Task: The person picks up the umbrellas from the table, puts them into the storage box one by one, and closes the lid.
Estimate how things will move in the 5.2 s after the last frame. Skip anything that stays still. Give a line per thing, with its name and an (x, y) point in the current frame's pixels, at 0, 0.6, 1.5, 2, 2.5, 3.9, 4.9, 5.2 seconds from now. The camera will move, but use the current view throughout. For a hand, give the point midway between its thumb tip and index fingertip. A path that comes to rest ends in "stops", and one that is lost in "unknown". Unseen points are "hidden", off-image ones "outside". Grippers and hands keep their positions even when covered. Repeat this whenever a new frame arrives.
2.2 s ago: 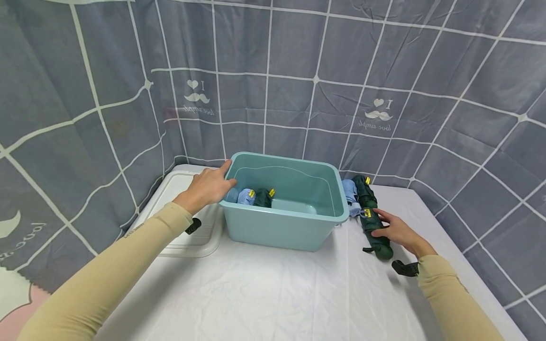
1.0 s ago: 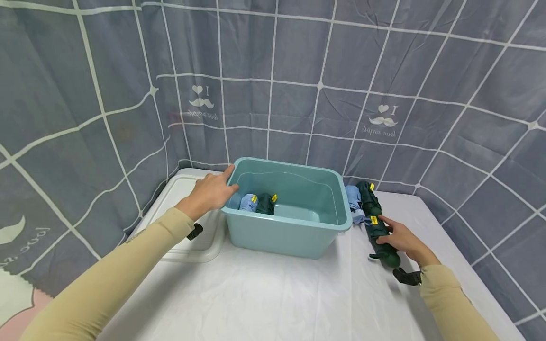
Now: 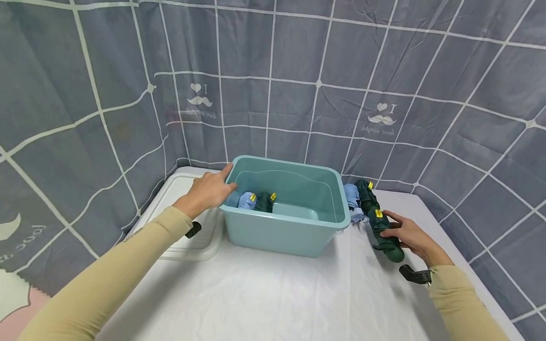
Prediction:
dark green folded umbrella: (385, 234) (389, 228) (376, 202) (362, 190) (346, 186) (306, 188) (293, 199) (289, 200)
right hand: (380, 223) (382, 213) (372, 188) (356, 175) (339, 170) (296, 179) (281, 193) (279, 199)

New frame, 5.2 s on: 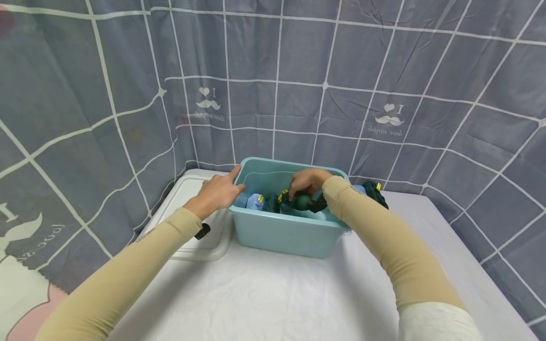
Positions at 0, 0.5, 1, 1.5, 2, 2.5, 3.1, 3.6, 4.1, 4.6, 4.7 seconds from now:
dark green folded umbrella: (296, 201) (291, 204) stops
right hand: (286, 200) (281, 203) (279, 197) (285, 190) (296, 186) (314, 183) (334, 183) (354, 181) (369, 182) (377, 184) (379, 185)

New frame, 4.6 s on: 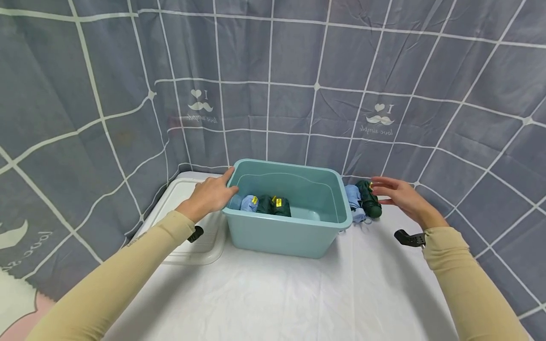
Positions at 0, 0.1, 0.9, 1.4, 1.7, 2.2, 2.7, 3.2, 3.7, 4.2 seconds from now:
right hand: (369, 184) (371, 184) (374, 192) (377, 197) (375, 200) (375, 205) (375, 208) (374, 199) (370, 201) (372, 206)

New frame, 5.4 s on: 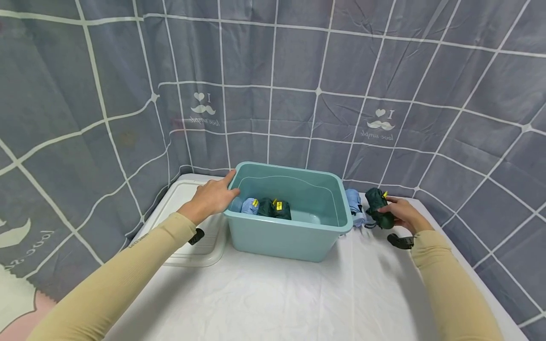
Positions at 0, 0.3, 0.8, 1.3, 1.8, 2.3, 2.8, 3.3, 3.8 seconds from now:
dark green folded umbrella: (380, 208) (379, 202) (376, 192) (367, 187) (352, 186) (339, 188) (325, 191) (316, 195) (311, 199)
right hand: (381, 203) (380, 196) (376, 185) (367, 179) (350, 179) (335, 181) (320, 184) (309, 189) (304, 195)

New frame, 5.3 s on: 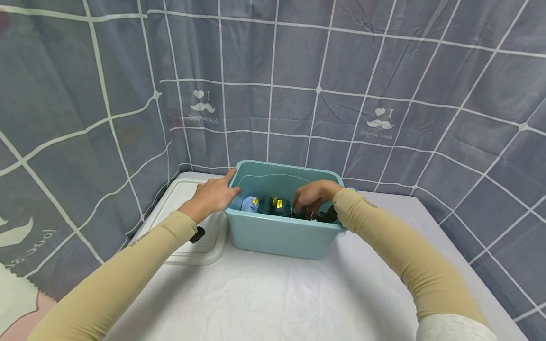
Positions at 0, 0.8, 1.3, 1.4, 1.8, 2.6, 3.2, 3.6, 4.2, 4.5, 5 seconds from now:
right hand: (290, 208) (295, 200) (306, 189) (310, 187) (322, 178) (348, 173) (357, 182) (359, 185) (358, 190) (357, 192) (355, 195)

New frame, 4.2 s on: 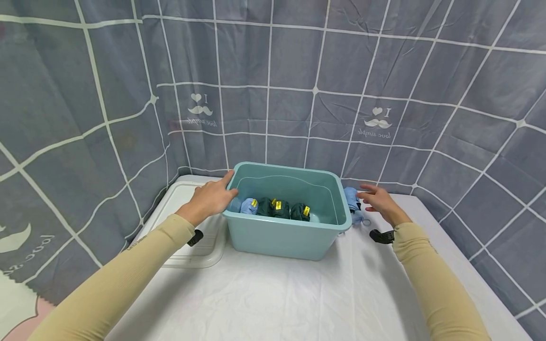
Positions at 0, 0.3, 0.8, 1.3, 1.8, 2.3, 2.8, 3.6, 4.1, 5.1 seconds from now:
light blue folded umbrella: (353, 203) (353, 203) (353, 203) (353, 204) (353, 203) (354, 204) (357, 207) (359, 208) (364, 201) (362, 183)
right hand: (356, 189) (356, 192) (354, 195) (351, 198) (351, 199) (352, 200) (354, 204) (357, 203) (364, 195) (360, 174)

